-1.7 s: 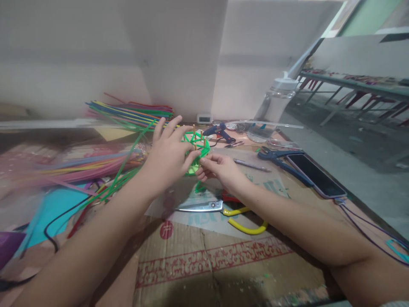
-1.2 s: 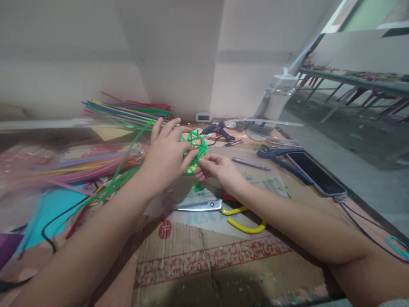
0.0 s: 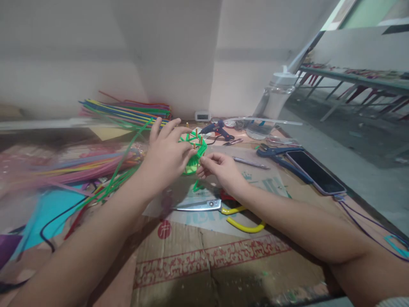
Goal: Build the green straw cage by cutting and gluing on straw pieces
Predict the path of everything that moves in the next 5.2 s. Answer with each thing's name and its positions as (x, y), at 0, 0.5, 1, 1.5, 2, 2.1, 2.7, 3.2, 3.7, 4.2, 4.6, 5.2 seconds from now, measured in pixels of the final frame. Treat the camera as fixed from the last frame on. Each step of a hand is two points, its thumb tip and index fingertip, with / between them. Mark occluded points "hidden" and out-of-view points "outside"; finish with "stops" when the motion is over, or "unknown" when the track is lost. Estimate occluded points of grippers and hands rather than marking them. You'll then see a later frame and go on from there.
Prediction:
left hand: (194, 150)/(191, 154) (197, 152)/(195, 154) (195, 149)/(191, 152) (196, 150)/(193, 153) (190, 142)/(187, 144) (186, 138)/(184, 140) (199, 168)/(194, 154) (197, 163)/(194, 155) (192, 164)/(191, 151) (196, 165)/(197, 156) (197, 165)/(198, 157) (191, 159)/(194, 159)
right hand: (197, 157)/(201, 164) (200, 155)/(201, 166) (196, 156)/(201, 163) (198, 155)/(201, 164) (204, 156)/(206, 159) (204, 159)/(203, 155) (204, 164)/(203, 169) stops

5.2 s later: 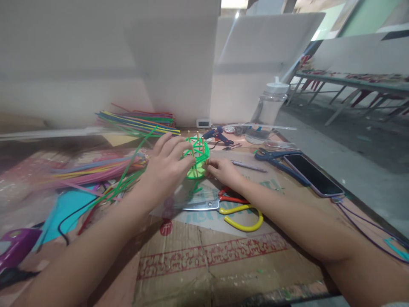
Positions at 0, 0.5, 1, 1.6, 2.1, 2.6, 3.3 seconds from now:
left hand: (191, 162)/(194, 162) (179, 149)/(172, 153) (163, 139)/(157, 149) (162, 164)/(164, 159) (157, 156)/(155, 158) (158, 162)/(157, 164) (179, 150)/(183, 147)
right hand: (205, 167)/(204, 172) (207, 169)/(203, 165) (226, 149)/(229, 154) (234, 143)/(234, 148) (279, 115)/(271, 116) (250, 123)/(250, 134) (219, 152)/(209, 139)

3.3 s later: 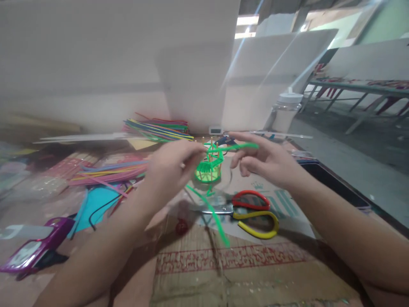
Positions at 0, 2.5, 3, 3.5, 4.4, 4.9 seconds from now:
long green straw: (224, 148) (253, 154) (261, 161) (264, 159) (260, 158) (278, 168)
long green straw: (206, 205) hidden (158, 174) stops
short green straw piece: (210, 192) (210, 192) hidden hidden (216, 161) (222, 167)
left hand: (201, 154)/(202, 152) (193, 193)/(192, 194) unknown
right hand: (237, 157)/(226, 145) (249, 154)/(247, 156) (246, 161)/(245, 163) (249, 159)/(247, 161) (241, 159)/(235, 161) (235, 169)/(226, 169)

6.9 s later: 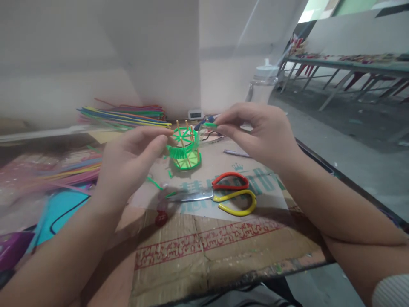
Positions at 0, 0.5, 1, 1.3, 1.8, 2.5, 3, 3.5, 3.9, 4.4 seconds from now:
green straw cage: (185, 148) (185, 148) (184, 148) (189, 147) (191, 147) (190, 147) (190, 146) (185, 148) (176, 145) (176, 145)
long green straw: (246, 131) (236, 143) (223, 167) (235, 154) (242, 146) (241, 152) (245, 151) (238, 156) (236, 149) (234, 148)
short green straw piece: (171, 132) (194, 148) hidden hidden hidden hidden hidden hidden hidden (194, 156)
left hand: (168, 137)/(172, 134) (186, 155)/(187, 148) (170, 159)/(174, 159) (183, 168)/(187, 170) (170, 162)/(168, 165) (176, 155)/(178, 153) (183, 164)/(178, 166) (170, 149)/(174, 145) (152, 132)/(156, 133) (194, 161)/(195, 166)
right hand: (217, 127)/(213, 128) (204, 145)/(200, 148) (202, 178)/(201, 181) (208, 164)/(211, 165) (221, 155)/(223, 158) (208, 161)/(207, 161) (215, 161)/(216, 162) (205, 169)/(205, 171) (203, 158)/(203, 163) (200, 151)/(200, 156)

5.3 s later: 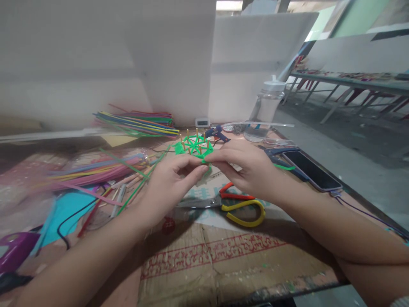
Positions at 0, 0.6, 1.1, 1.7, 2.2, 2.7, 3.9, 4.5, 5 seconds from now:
long green straw: (249, 165) (253, 165) (250, 166) (251, 165) (248, 166) (250, 163) (246, 157) (243, 158) (248, 150)
left hand: (206, 168)/(205, 172) (208, 170)/(207, 175) (207, 170)/(205, 178) (207, 171)/(205, 178) (207, 167)/(209, 168) (209, 167)/(210, 163) (200, 162)/(198, 168) (201, 161)/(198, 167) (205, 171)/(204, 174)
right hand: (216, 161)/(206, 165) (217, 164)/(206, 169) (218, 163)/(205, 167) (217, 163)/(205, 167) (217, 160)/(208, 161) (216, 162)/(206, 164) (221, 161)/(218, 165) (221, 161)/(220, 166) (230, 147)/(228, 152)

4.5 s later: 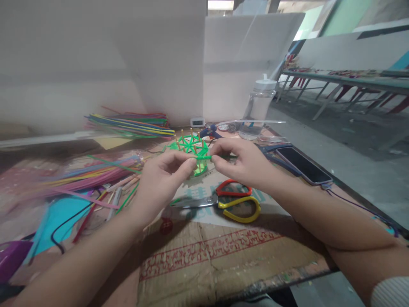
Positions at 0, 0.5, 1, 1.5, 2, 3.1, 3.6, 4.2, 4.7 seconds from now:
red and yellow handled scissors: (217, 200) (217, 200) (217, 200) (217, 200) (217, 200) (217, 200) (217, 200) (214, 200) (215, 165)
long green straw: (236, 156) (240, 148) (244, 161) (242, 160) (241, 157) (232, 173) (229, 172) (255, 169) (248, 161)
left hand: (195, 160)/(193, 167) (200, 170)/(199, 173) (193, 160)/(195, 160) (194, 163)/(197, 154) (198, 167)/(202, 156) (205, 172)/(209, 168) (184, 158)/(183, 159) (175, 142)/(172, 147) (152, 126)/(149, 131)
right hand: (215, 160)/(214, 164) (223, 145)/(222, 150) (215, 157)/(211, 159) (218, 157)/(214, 163) (220, 154)/(216, 159) (212, 160)/(211, 166) (235, 141)/(233, 142) (234, 202)/(219, 199) (214, 176)/(215, 161)

